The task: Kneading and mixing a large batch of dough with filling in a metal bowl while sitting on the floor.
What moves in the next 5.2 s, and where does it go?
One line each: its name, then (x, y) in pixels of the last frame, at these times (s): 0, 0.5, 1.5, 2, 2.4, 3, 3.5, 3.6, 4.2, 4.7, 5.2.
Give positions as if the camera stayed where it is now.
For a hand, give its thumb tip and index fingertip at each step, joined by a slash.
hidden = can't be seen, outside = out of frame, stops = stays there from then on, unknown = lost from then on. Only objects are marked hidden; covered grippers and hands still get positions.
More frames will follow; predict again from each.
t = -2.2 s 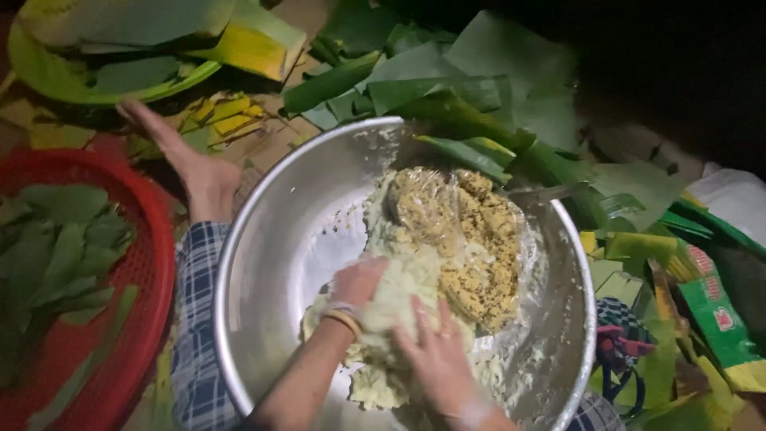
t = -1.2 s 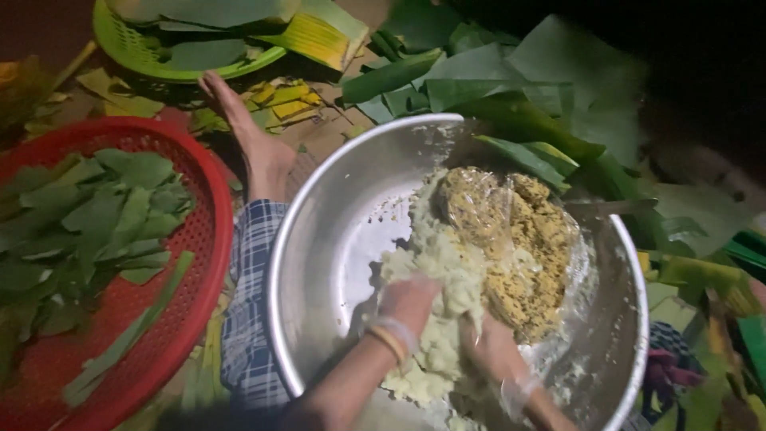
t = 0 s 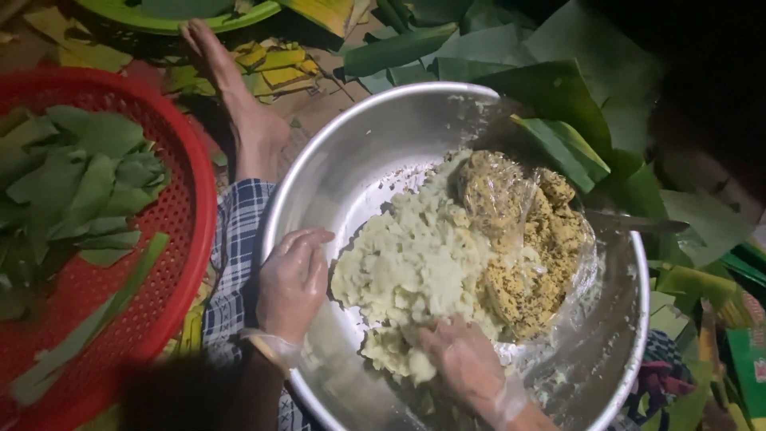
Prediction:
pale green dough: (409, 273) (397, 291) (411, 283) (425, 291) (426, 270) (412, 291) (430, 268) (426, 281) (433, 290) (436, 278) (422, 285)
left hand: (321, 259)/(329, 238) (324, 261)/(332, 243) (321, 279)/(331, 257) (340, 279)/(350, 264) (347, 275)/(353, 257) (348, 279)/(355, 262) (345, 278)/(351, 258) (345, 277)/(351, 257) (262, 309)/(291, 293) (301, 295)/(298, 235) (318, 205)/(316, 196)
right hand: (441, 353)/(406, 332) (373, 247)/(388, 230) (392, 231)/(389, 197) (476, 327)/(471, 306) (387, 314)/(377, 264) (412, 260)/(413, 231) (347, 254)/(348, 221) (364, 249)/(355, 227) (472, 323)/(461, 310) (410, 287)/(372, 256) (383, 242)/(390, 221)

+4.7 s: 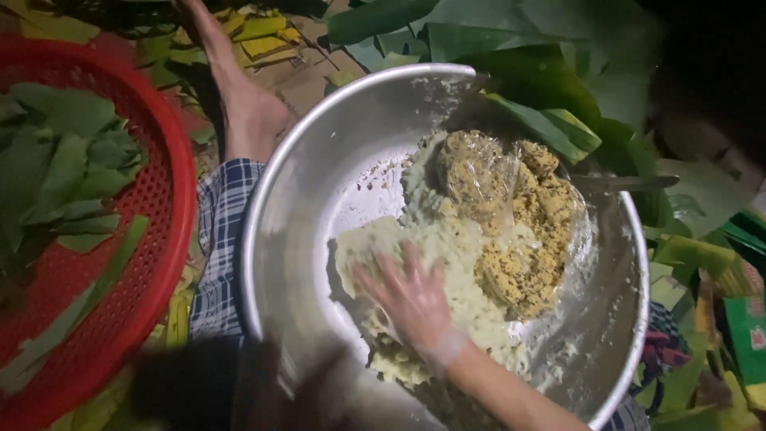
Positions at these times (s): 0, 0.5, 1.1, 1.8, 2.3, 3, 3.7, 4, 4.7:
pale green dough: (425, 278) (411, 285) (440, 285) (435, 303) (437, 274) (423, 288) (417, 265) (404, 273) (413, 274)
left hand: (273, 317)/(261, 256) (294, 207)/(294, 196) (404, 300)/(419, 266) (399, 283)/(443, 247) (400, 261)/(422, 239) (403, 284)/(401, 239) (373, 234)/(376, 222) (383, 246)/(369, 211) (370, 205)/(371, 186)
right hand: (398, 288)/(356, 258) (367, 243)/(374, 218) (473, 335)/(490, 290) (449, 260)/(431, 249) (454, 342)/(414, 315) (415, 239)/(416, 212) (445, 330)/(387, 313) (409, 247)/(395, 210) (470, 336)/(466, 287)

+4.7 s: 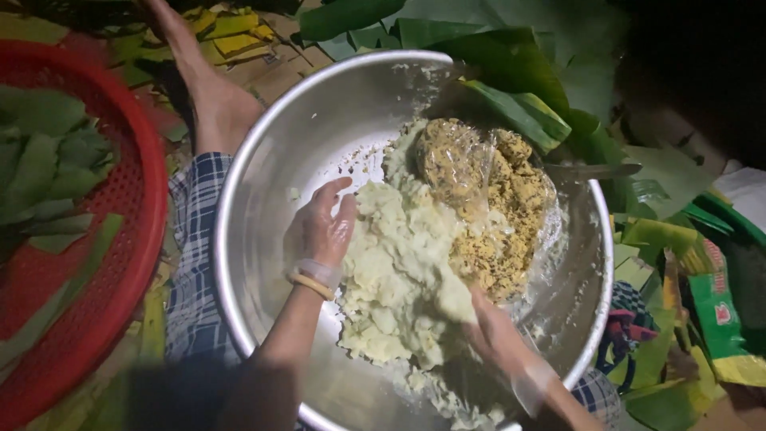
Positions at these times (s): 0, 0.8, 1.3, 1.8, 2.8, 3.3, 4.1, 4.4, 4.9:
pale green dough: (397, 269) (390, 242) (405, 263) (420, 261) (412, 249) (399, 268) (401, 256) (392, 281) (417, 280)
left hand: (351, 202)/(352, 183) (330, 201)/(326, 187) (383, 269)/(371, 270) (376, 303)/(368, 302) (381, 191)/(388, 164) (355, 261)/(353, 265) (348, 221)/(354, 210) (353, 300)/(358, 250) (365, 232)/(380, 203)
right hand: (454, 327)/(449, 279) (385, 238)/(333, 206) (421, 287)/(411, 262) (406, 324)/(420, 339) (431, 309)/(444, 237) (412, 217)/(406, 195) (418, 312)/(406, 267) (382, 227)/(381, 212) (449, 385)/(443, 331)

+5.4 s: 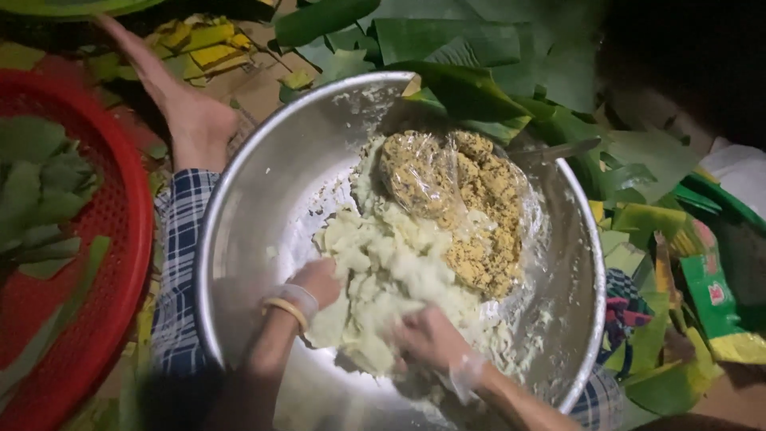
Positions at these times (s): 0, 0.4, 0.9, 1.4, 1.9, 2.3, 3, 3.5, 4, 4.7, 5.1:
pale green dough: (385, 275) (371, 280) (391, 268) (353, 259) (370, 275) (357, 273) (372, 268) (355, 273) (371, 285) (358, 264) (370, 272)
left hand: (339, 280)/(332, 276) (352, 284)/(331, 269) (374, 270)/(387, 242) (327, 224)/(321, 214) (316, 230)/(317, 221) (320, 241)/(322, 223) (330, 233)/(339, 217) (316, 218)/(312, 213) (311, 210)/(314, 193) (328, 220)/(324, 214) (327, 218)/(324, 211)
right hand: (385, 332)/(396, 346) (340, 222)/(341, 237) (419, 311)/(442, 288) (334, 190)/(337, 203) (396, 325)/(386, 313) (355, 268)/(337, 195) (396, 303)/(383, 293) (326, 235)/(316, 200) (429, 325)/(434, 331) (359, 227)/(342, 230) (359, 246)/(357, 245)

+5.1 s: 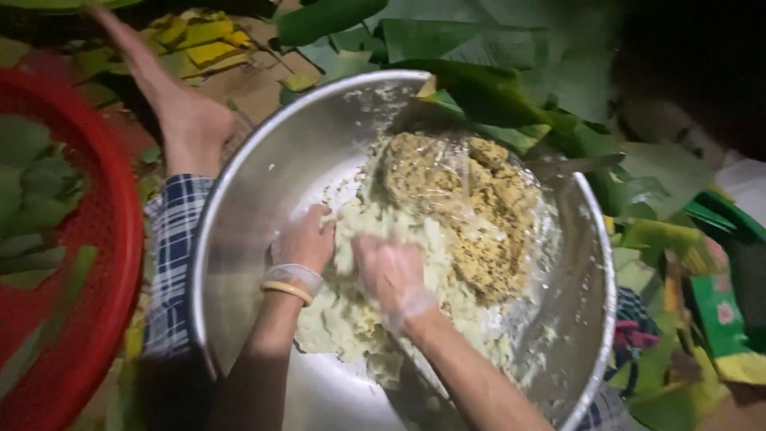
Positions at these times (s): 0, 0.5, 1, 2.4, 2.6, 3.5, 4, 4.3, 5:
pale green dough: (377, 285) (376, 288) (384, 278) (387, 283) (387, 282) (402, 250) (402, 250) (391, 244) (403, 277)
clear plastic bag of yellow filling: (469, 207) (469, 207) (468, 196) (494, 198) (501, 201) (528, 202) (520, 197) (552, 254) (545, 256)
left hand: (332, 223)/(329, 215) (379, 260)/(399, 230) (339, 235)/(356, 199) (429, 268)/(425, 265) (424, 269)/(424, 264) (507, 247)/(505, 239) (570, 297)/(570, 297) (437, 226)/(419, 180) (423, 232)/(404, 249)
right hand: (366, 254)/(363, 253) (475, 289)/(467, 258) (497, 240)/(503, 215) (570, 205)/(567, 217) (610, 221)/(595, 218) (529, 312)/(532, 273) (520, 233)/(517, 228) (622, 276)/(612, 279) (606, 261)/(598, 271)

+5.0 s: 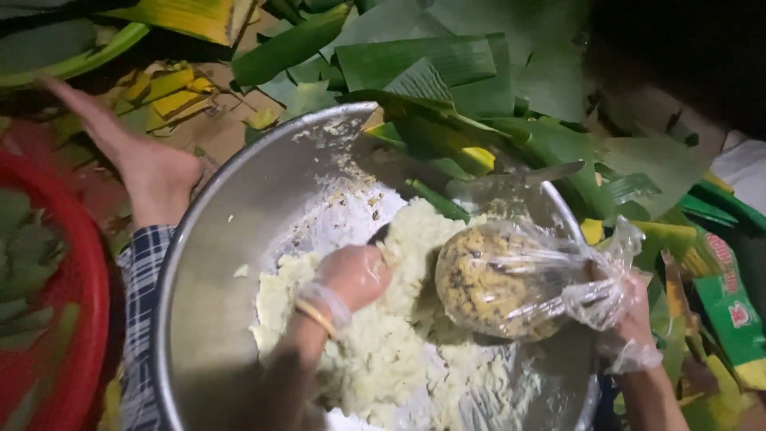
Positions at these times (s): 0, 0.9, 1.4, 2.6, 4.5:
pale green dough: (371, 317) (373, 305) (373, 305) (354, 340) (398, 314)
clear plastic bag of yellow filling: (521, 281) (502, 286) (512, 292) (506, 287) (513, 287)
folded banana leaf piece with yellow edge: (433, 146) (414, 159) (396, 13) hidden hidden
left hand: (391, 263)/(372, 284) (424, 202)/(418, 201) (434, 90)/(382, 63) (376, 411)/(385, 396) (401, 405)/(438, 374)
right hand: (592, 275)/(585, 287) (590, 278)/(573, 276) (584, 288)/(572, 289) (579, 286)/(571, 292) (590, 281)/(583, 281)

